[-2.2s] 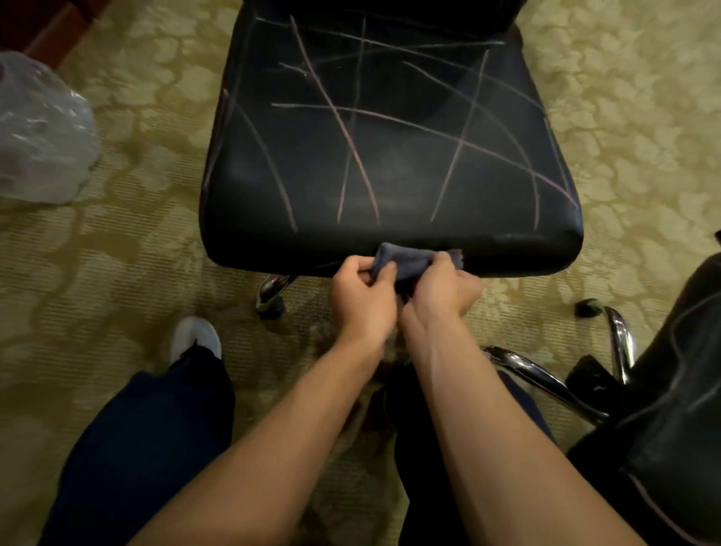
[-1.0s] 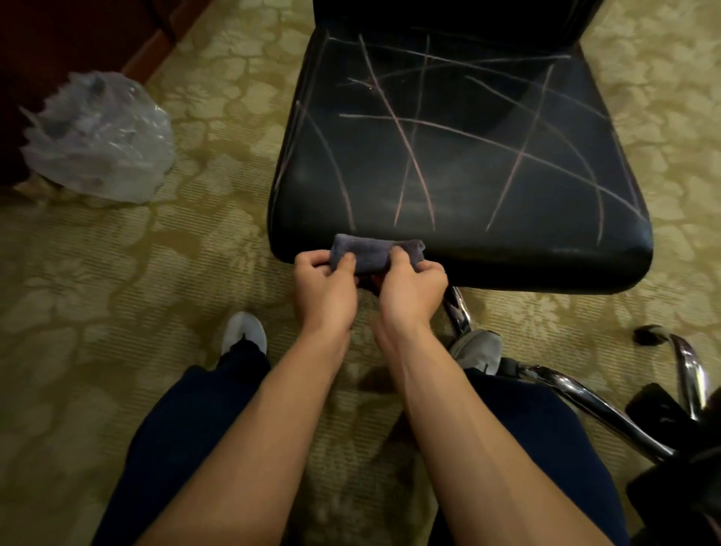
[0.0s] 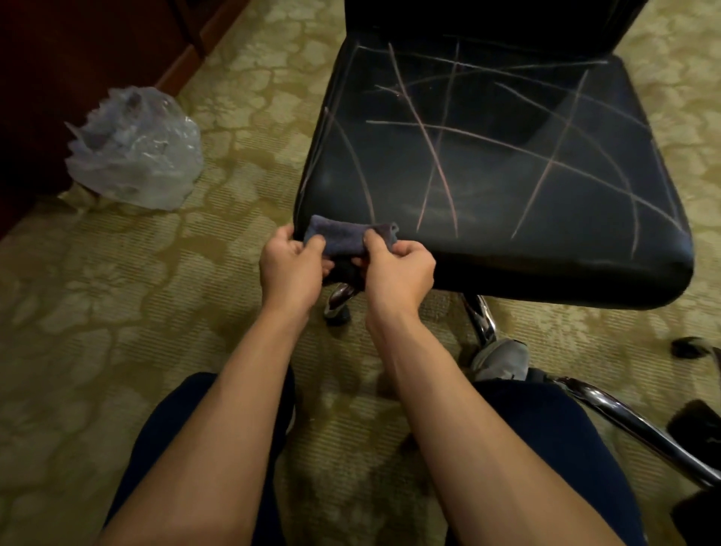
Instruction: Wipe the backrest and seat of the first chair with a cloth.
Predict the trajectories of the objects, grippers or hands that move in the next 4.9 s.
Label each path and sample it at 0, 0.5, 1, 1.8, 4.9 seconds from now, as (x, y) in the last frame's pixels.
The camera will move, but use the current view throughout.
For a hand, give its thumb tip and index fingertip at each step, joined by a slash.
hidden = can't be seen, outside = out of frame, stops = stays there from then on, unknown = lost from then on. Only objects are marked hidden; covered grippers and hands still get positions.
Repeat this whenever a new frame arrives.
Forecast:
blue-gray cloth: (347, 236) (407, 305) (461, 312) (479, 302) (323, 158)
black office chair with chalk marks: (487, 158) (499, 159) (499, 155) (512, 150) (465, 139)
left hand: (313, 237)/(294, 222) (373, 304)/(372, 292) (428, 300)/(429, 293) (447, 285)/(447, 283) (319, 179)/(330, 185)
right hand: (366, 233)/(376, 246) (437, 294)/(444, 308) (487, 314)/(486, 324) (503, 303)/(509, 323) (322, 128)/(333, 117)

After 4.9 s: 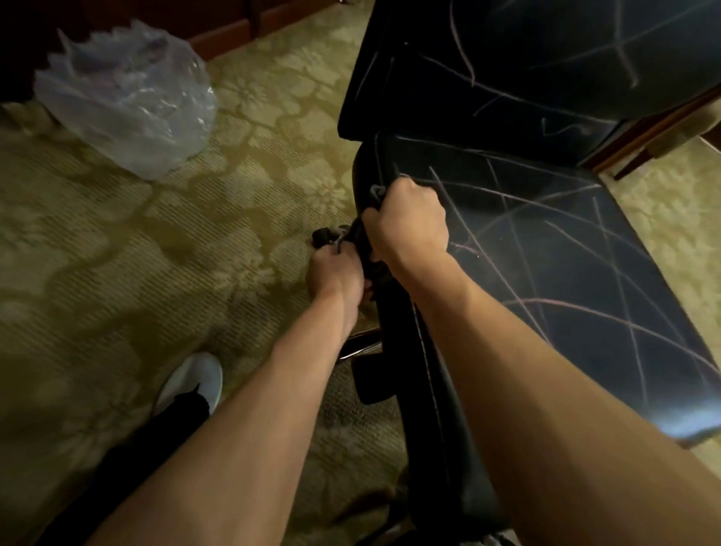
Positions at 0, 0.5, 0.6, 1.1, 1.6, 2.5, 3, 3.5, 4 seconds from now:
blue-gray cloth: (363, 231) (359, 173) (363, 159) (378, 285) outside (493, 499) (535, 454) (579, 456) (496, 407)
black office chair with chalk marks: (535, 293) (538, 258) (519, 261) (571, 296) (646, 355) (634, 348) (627, 349) (615, 342) (594, 335)
left hand: (347, 249)/(354, 256) (340, 154)/(348, 170) unknown
right hand: (381, 204)/(395, 195) (371, 134)/(387, 135) (370, 116)/(383, 112) (412, 257)/(431, 279) (551, 523)/outside (502, 498)/(501, 511) (561, 461)/(560, 483) (616, 463)/(618, 476) (547, 408)/(547, 404)

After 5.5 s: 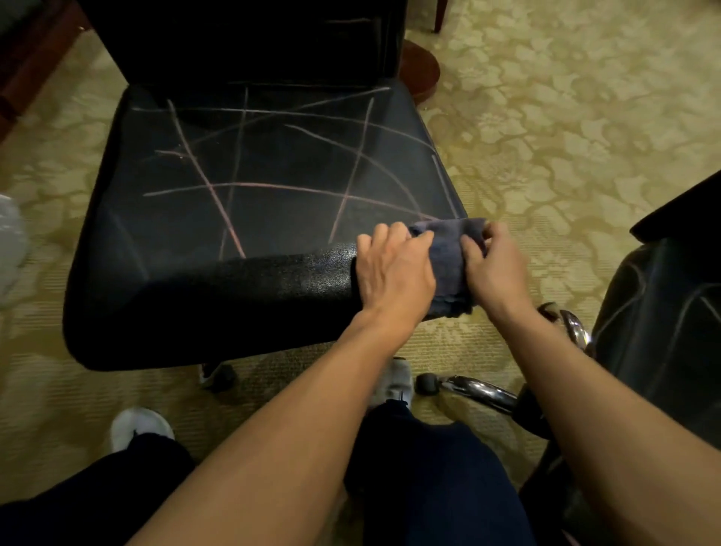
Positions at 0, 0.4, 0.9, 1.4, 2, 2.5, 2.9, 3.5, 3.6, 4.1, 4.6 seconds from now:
blue-gray cloth: (448, 265) (396, 290) (367, 299) (371, 298) (361, 318) (346, 372) (333, 390) (368, 389) (370, 385) (387, 326) (327, 395)
black office chair with chalk marks: (270, 197) (270, 191) (268, 189) (258, 192) (248, 204) (197, 261) (198, 269) (194, 267) (195, 263) (206, 261) (192, 266)
left hand: (418, 248)/(423, 236) (365, 275)/(373, 254) (313, 263)/(294, 234) (146, 258)/(55, 229) (99, 257)/(47, 281) (28, 355)/outside (5, 367)/outside (342, 407)/(340, 370) (351, 402)/(347, 360) (370, 325)/(364, 304) (302, 407)/(307, 370)
right hand: (461, 237)/(469, 239) (418, 261)/(432, 270) (400, 270)/(412, 281) (391, 269)/(410, 288) (383, 289)/(398, 303) (374, 337)/(398, 359) (362, 354)/(383, 375) (390, 358)/(406, 371) (390, 357)/(410, 370) (403, 297)/(414, 309) (351, 361)/(359, 374)

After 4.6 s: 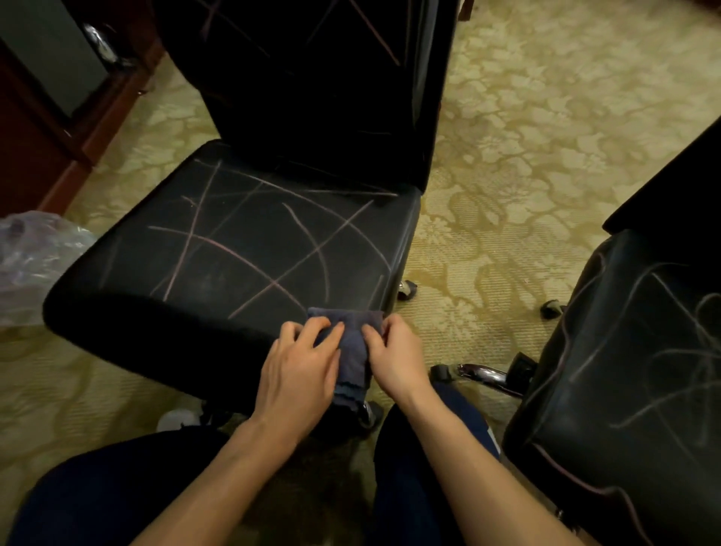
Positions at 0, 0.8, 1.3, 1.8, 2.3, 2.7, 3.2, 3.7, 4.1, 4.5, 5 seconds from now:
blue-gray cloth: (351, 347) (339, 337) (367, 291) (330, 327) (370, 285) (340, 316) (424, 239) (333, 304) (253, 367) (248, 383) (233, 383)
black office chair with chalk marks: (259, 257) (271, 253) (275, 252) (276, 255) (272, 253) (272, 253) (269, 244) (268, 251) (239, 252) (233, 252) (222, 257)
left hand: (335, 352)/(337, 330) (328, 332)/(330, 324) (360, 283)/(355, 277) (312, 339)/(318, 323) (365, 290)/(360, 273) (331, 328)/(328, 311) (419, 238)/(410, 239) (330, 322)/(329, 312) (237, 361)/(217, 344) (220, 375)/(208, 354) (199, 378)/(193, 357)
right hand: (368, 324)/(374, 334) (360, 323)/(364, 336) (386, 271)/(391, 286) (348, 317)/(351, 325) (380, 281)/(382, 291) (351, 313)/(355, 325) (435, 236)/(438, 240) (338, 303)/(347, 306) (264, 327)/(268, 331) (253, 338)/(265, 334) (238, 354)/(231, 336)

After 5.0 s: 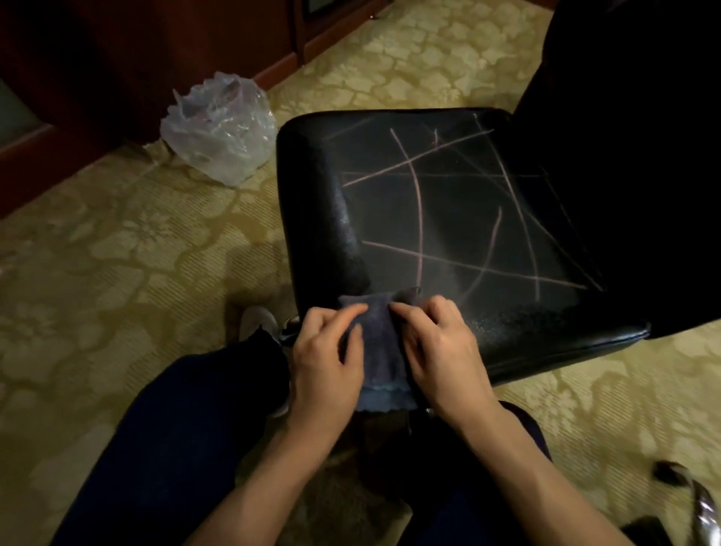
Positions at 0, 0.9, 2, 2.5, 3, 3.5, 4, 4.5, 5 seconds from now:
blue-gray cloth: (381, 349) (356, 246) (340, 124) (330, 181) (374, 115) (383, 172) (378, 293) (399, 334) (408, 202)
black office chair with chalk marks: (445, 225) (451, 234) (438, 239) (450, 234) (449, 244) (440, 243) (439, 234) (424, 229) (424, 229)
left hand: (356, 324)/(357, 300) (335, 248)/(337, 236) (326, 98)/(325, 99) (315, 174)/(316, 167) (362, 91)/(363, 92) (378, 143)/(381, 148) (362, 293)/(365, 287) (383, 324)/(388, 318) (394, 196)/(396, 191)
right hand: (403, 327)/(398, 302) (363, 233)/(369, 240) (346, 98)/(350, 99) (340, 188)/(346, 180) (383, 89)/(389, 97) (395, 153)/(397, 156) (390, 284)/(393, 287) (405, 340)/(414, 336) (414, 214)/(422, 206)

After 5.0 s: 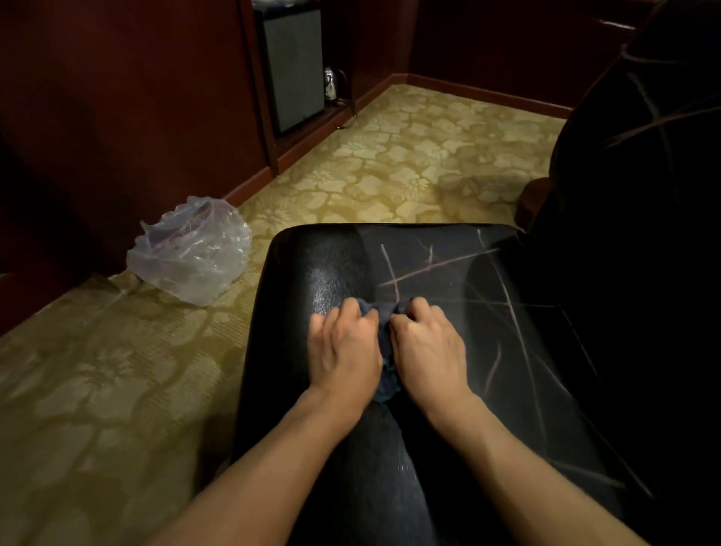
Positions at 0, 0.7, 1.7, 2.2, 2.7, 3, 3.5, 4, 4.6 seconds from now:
blue-gray cloth: (386, 343) (385, 235) (426, 424) outside (457, 415) (431, 296) (437, 239) (465, 288) (505, 509)
left hand: (369, 338)/(370, 331) (374, 214)/(371, 217) (414, 403)/(409, 394) outside (439, 403)/(438, 399) (419, 272)/(414, 273) (427, 220)/(421, 222) (454, 275)/(450, 274) (492, 484)/(483, 459)
right hand: (396, 355)/(403, 348) (398, 211)/(397, 212) (446, 447)/(450, 440) outside (471, 421)/(480, 417) (442, 304)/(447, 296) (450, 217)/(449, 215) (478, 273)/(475, 269) (514, 531)/(524, 518)

